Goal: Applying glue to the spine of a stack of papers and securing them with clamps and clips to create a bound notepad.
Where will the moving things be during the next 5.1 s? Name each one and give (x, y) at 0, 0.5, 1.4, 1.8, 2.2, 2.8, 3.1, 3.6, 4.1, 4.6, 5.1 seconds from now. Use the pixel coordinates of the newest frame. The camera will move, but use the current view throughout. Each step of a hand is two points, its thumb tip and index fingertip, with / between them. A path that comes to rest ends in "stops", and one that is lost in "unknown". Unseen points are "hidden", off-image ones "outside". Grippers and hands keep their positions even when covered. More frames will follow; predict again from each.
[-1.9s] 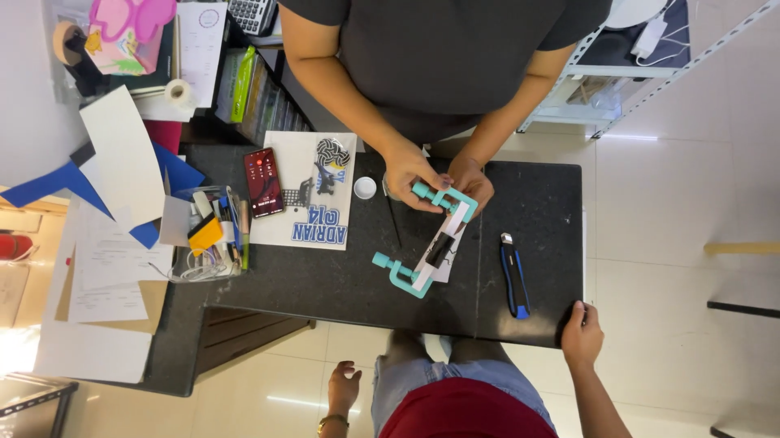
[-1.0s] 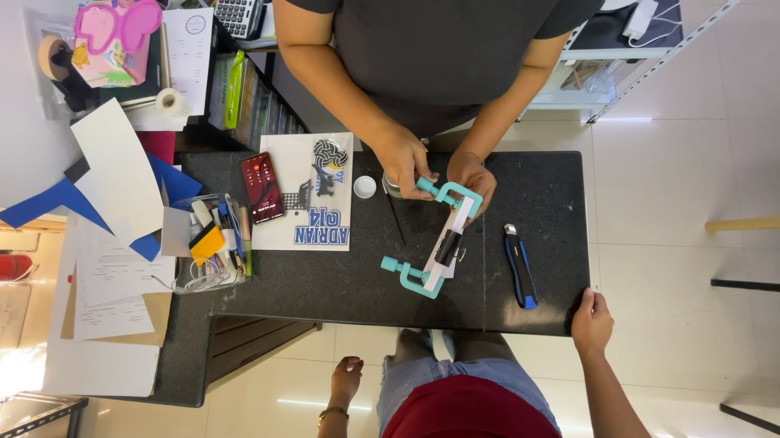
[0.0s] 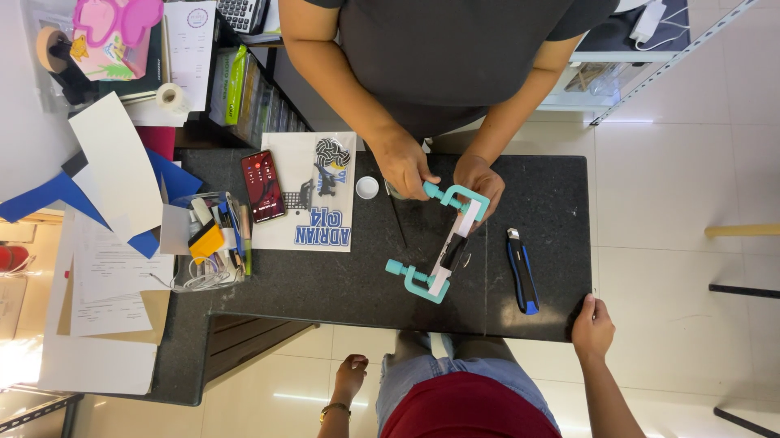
left hand: (364, 360)/(367, 357) (362, 359)/(367, 356) (368, 363)/(378, 362) (372, 363)/(372, 366) (365, 361)/(372, 362) (375, 367)/(377, 371) (365, 369)/(377, 371) (368, 368)/(378, 368) (372, 361)/(375, 372) (365, 368)/(372, 365) (366, 368)/(373, 365)

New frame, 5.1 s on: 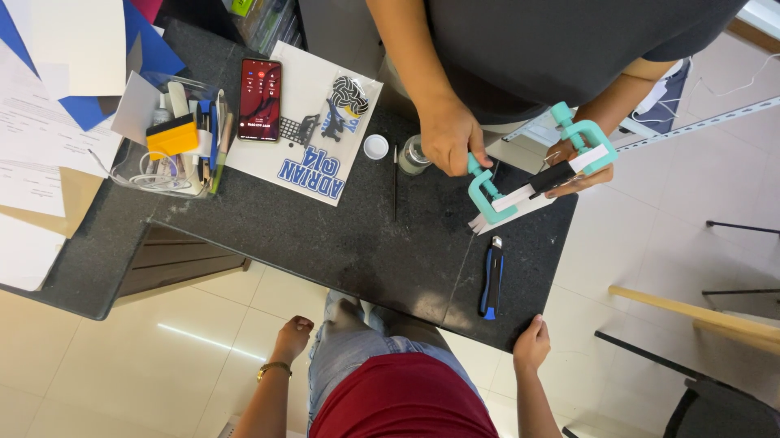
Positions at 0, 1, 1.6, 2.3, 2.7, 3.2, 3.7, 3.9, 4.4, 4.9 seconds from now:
left hand: (307, 326)/(313, 325) (306, 328)/(313, 327) (320, 334)/(317, 337) (317, 330)/(313, 338) (309, 324)/(311, 343) (315, 332)/(317, 334) (308, 320)/(313, 333) (308, 323)/(314, 324) (325, 311)/(322, 326) (374, 322)/(361, 330)
right hand: (542, 317)/(525, 327) (543, 318)/(530, 318) (543, 317)/(528, 318) (545, 316)/(532, 316) (546, 316)/(531, 317) (546, 316)/(531, 315) (547, 315)/(531, 316) (546, 315)/(528, 321) (546, 317)/(529, 324) (503, 290)/(502, 290)

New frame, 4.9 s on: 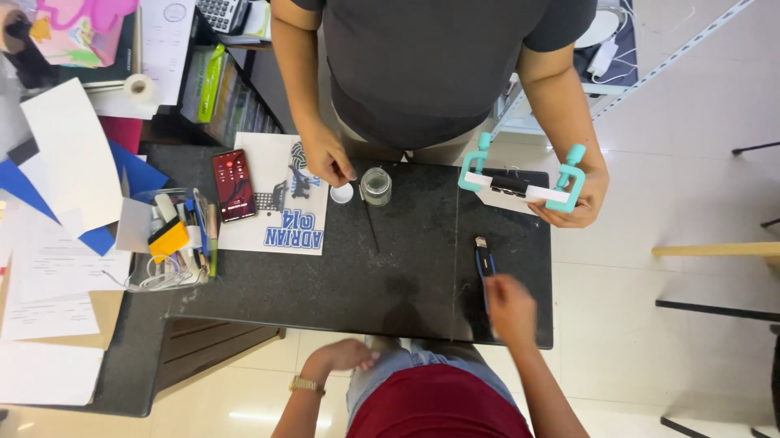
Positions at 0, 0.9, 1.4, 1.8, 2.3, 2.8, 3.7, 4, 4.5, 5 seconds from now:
thin black paintbrush: (370, 220) (370, 220) (364, 208) (359, 212) (330, 236) (330, 236) (308, 279) (333, 300) (378, 317) (382, 323)
left hand: (379, 349)/(372, 361) (323, 348)/(325, 343) (270, 291)/(276, 289) (287, 294)/(294, 291) (287, 287)/(291, 285) (289, 290)/(294, 287) (298, 304)/(304, 299) (317, 315)/(322, 311) (344, 324)/(347, 317) (344, 322)/(348, 314)
right hand: (490, 283)/(490, 283) (364, 216)/(370, 224) (352, 228)/(365, 226) (352, 228)/(358, 230) (328, 246)/(337, 229) (330, 248)/(324, 234) (305, 286)/(296, 282) (318, 301)/(319, 303) (365, 316)/(359, 319) (369, 322)/(364, 325)

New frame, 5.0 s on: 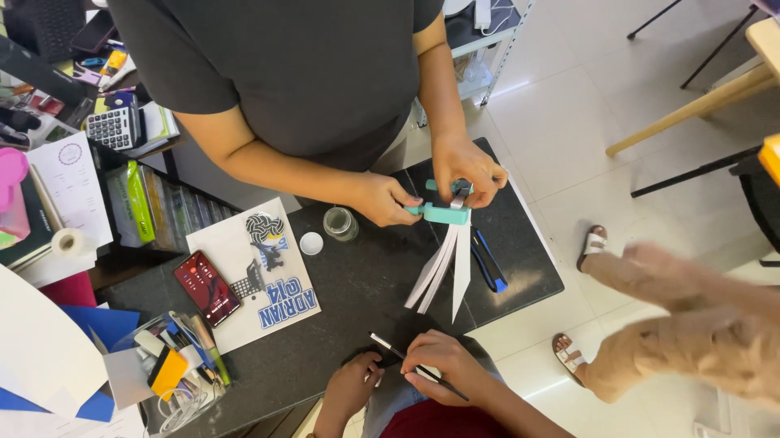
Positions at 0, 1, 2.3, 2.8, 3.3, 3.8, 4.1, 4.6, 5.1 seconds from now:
thin black paintbrush: (417, 367) (410, 370) (324, 267) (331, 276) stops
left hand: (381, 371)/(381, 360) (372, 360)/(358, 337) (361, 380)/(347, 343) (363, 387)/(345, 344) (365, 385)/(344, 343) (370, 385)/(348, 342) (371, 383)/(348, 342) (371, 382)/(348, 342) (421, 298)/(382, 265)
right hand: (405, 372)/(401, 377) (402, 376)/(394, 378) (337, 291)/(314, 275) (329, 321)/(308, 309) (424, 334)/(412, 337) (477, 275)/(491, 259) (479, 273)/(491, 258) (479, 273)/(490, 258) (466, 240)/(470, 223)

